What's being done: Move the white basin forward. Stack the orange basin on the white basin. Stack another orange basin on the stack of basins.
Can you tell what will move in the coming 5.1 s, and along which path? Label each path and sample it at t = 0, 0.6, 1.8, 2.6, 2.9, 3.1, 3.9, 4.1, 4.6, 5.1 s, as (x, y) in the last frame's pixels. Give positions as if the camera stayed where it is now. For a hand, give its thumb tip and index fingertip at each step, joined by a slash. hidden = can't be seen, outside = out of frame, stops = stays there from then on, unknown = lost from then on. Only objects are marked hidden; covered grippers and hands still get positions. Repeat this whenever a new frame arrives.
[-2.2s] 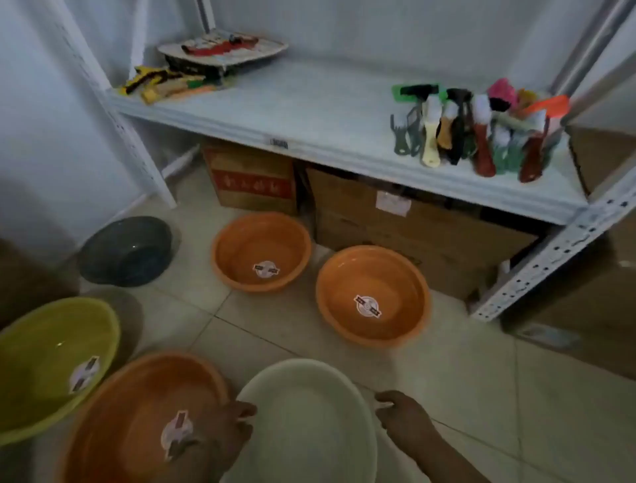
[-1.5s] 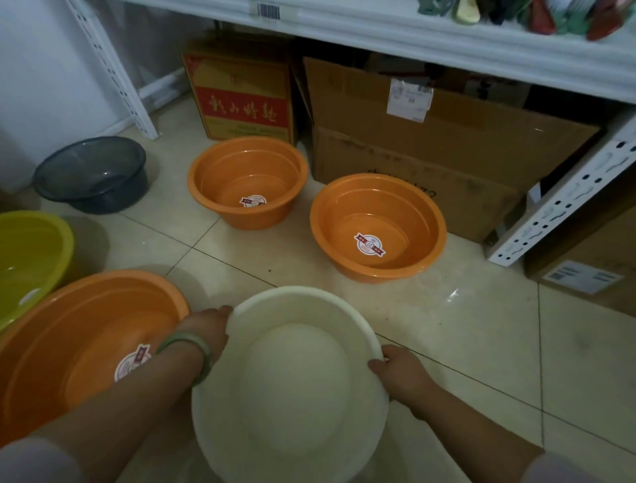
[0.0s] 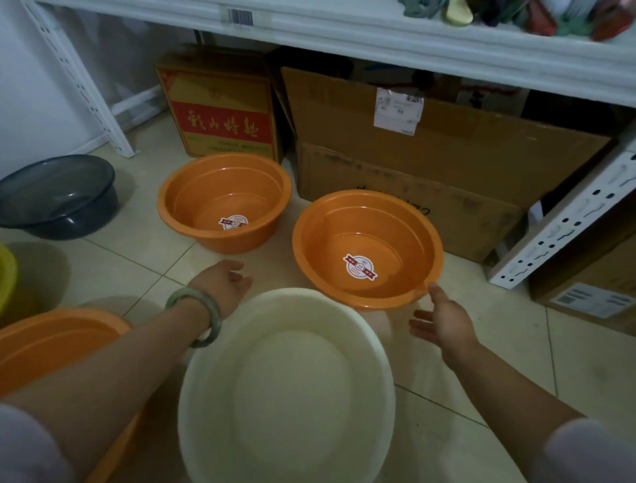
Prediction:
orange plastic basin: (368, 249) (366, 246) (293, 385) (284, 356) (286, 336) (265, 340) stops
orange plastic basin: (55, 364) (55, 364) (55, 364) (55, 364) (55, 364) (55, 364) (49, 433) (65, 426) (105, 353) (224, 259)
left hand: (254, 275)/(244, 263) (320, 253)/(307, 255) (183, 368)/(175, 349) (197, 352)/(191, 330) (201, 341)/(191, 312) (189, 334)/(180, 305) outside outside outside (4, 255)/outside
right hand: (430, 281)/(423, 298) (429, 270)/(435, 267) (390, 341)/(394, 324) (377, 345)/(376, 321) (372, 324)/(379, 305) (364, 316)/(384, 286) (109, 360)/(130, 329) (117, 378)/(125, 378) (148, 320)/(155, 323) (251, 229)/(258, 249)

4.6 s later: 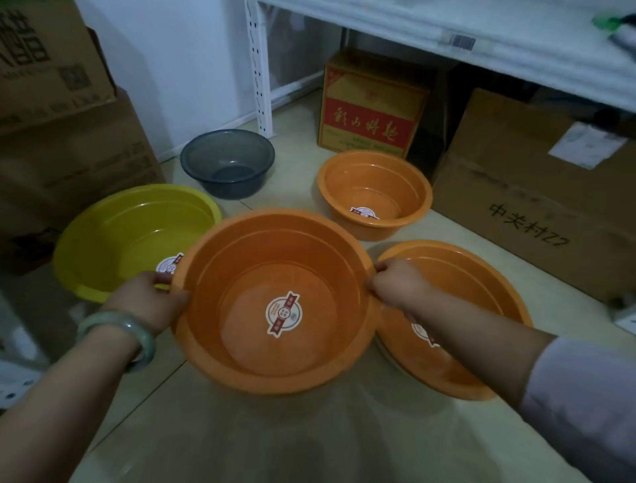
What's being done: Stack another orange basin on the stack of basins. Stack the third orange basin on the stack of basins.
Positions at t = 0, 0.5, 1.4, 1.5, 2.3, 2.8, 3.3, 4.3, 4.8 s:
orange plastic basin: (275, 300) (376, 247) (407, 332) (402, 336) (369, 342) (374, 349) (374, 349) (374, 349) hidden
orange plastic basin: (375, 193) (375, 193) (375, 193) (375, 193) (375, 193) (375, 193) (375, 190) (446, 237) (444, 290)
left hand: (191, 292)/(181, 284) (304, 208)/(296, 199) (389, 280)/(380, 275) (385, 285)/(371, 278) (366, 266)/(342, 259) (357, 213)/(346, 216) (351, 206)/(341, 203) (386, 225)/(368, 220) (377, 274)/(366, 263)
right hand: (368, 281)/(363, 285) (478, 227)/(475, 244) (531, 297)/(530, 297) (525, 302)/(524, 297) (470, 263)/(468, 266) (433, 215)/(431, 216) (423, 207)/(418, 206) (535, 223)/(530, 218) (526, 279)/(518, 265)

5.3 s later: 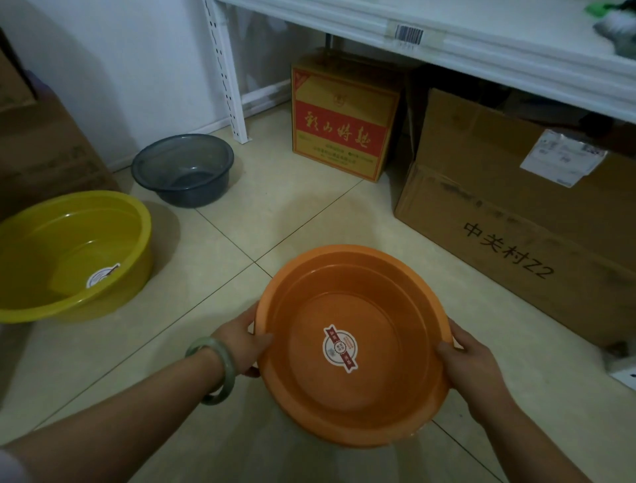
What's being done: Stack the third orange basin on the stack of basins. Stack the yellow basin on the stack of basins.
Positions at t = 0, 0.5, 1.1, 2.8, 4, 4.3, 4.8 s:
orange plastic basin: (353, 344) (321, 292) (269, 259) (254, 238) hidden hidden hidden
yellow plastic basin: (73, 256) (73, 256) (73, 256) (93, 247) (276, 270) (275, 274) (260, 277)
left hand: (276, 328)/(272, 296) (252, 284)/(235, 270) (196, 269)/(185, 254) outside (186, 234)/(183, 225) (188, 240)/(184, 223) (189, 243)/(190, 237)
right hand: (436, 337)/(440, 307) (389, 286)/(398, 265) (333, 251)/(341, 231) (137, 215)/(158, 198) (322, 236)/(331, 225) (326, 243)/(335, 225) (327, 243)/(327, 235)

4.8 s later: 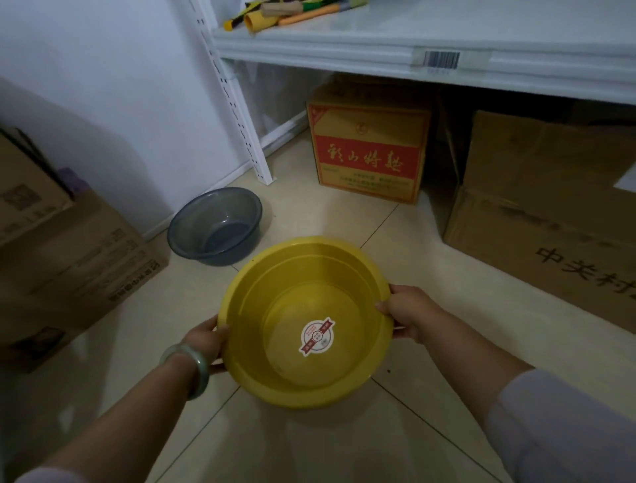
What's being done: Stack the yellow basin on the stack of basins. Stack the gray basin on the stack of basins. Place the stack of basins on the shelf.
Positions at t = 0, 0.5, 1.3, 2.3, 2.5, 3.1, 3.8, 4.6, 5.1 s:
yellow plastic basin: (305, 322) (314, 333) (355, 338) (355, 338) (355, 338) (355, 338) (350, 414) (342, 357) (308, 285)
gray translucent basin: (216, 226) (216, 226) (214, 223) (263, 208) (280, 260) (311, 305) (307, 315) (304, 267) (268, 177)
left hand: (230, 325)/(230, 313) (234, 320)/(239, 321) (184, 237)/(177, 246) (197, 232)/(192, 214) (208, 273)/(205, 257) (250, 316)/(239, 285) (230, 314)/(237, 325) (221, 268)/(223, 275) (151, 152)/(164, 170)
right hand: (377, 304)/(374, 290) (370, 289)/(372, 277) (252, 227)/(266, 212) (311, 186)/(320, 167) (332, 239)/(339, 212) (359, 297)/(365, 259) (358, 305)/(365, 294) (378, 244)/(378, 250) (372, 148)/(365, 156)

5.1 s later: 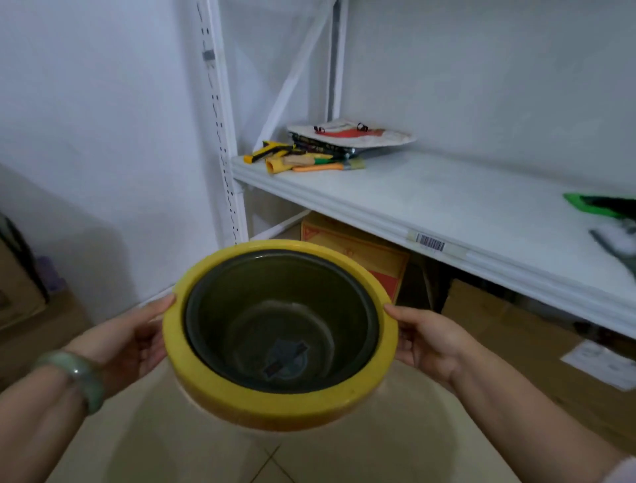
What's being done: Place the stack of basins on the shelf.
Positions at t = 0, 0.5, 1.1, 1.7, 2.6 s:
white plastic basin: hidden (349, 253) (491, 207) (500, 205) (506, 192)
orange plastic basin: (278, 422) (350, 232) (502, 183) (509, 182) (517, 170)
yellow plastic basin: (279, 400) (332, 260) (449, 222) (461, 218) (465, 209)
gray translucent basin: (281, 321) (354, 143) (515, 119) (519, 132) (525, 122)
left hand: (178, 296)/(186, 313) (239, 84)/(247, 122) (418, 100)/(413, 99) (429, 113)/(429, 113) (451, 113)/(456, 125)
right hand: (380, 311)/(373, 315) (477, 142)/(453, 158) (628, 126)/(607, 135) (616, 142)/(588, 154) (619, 137)/(601, 152)

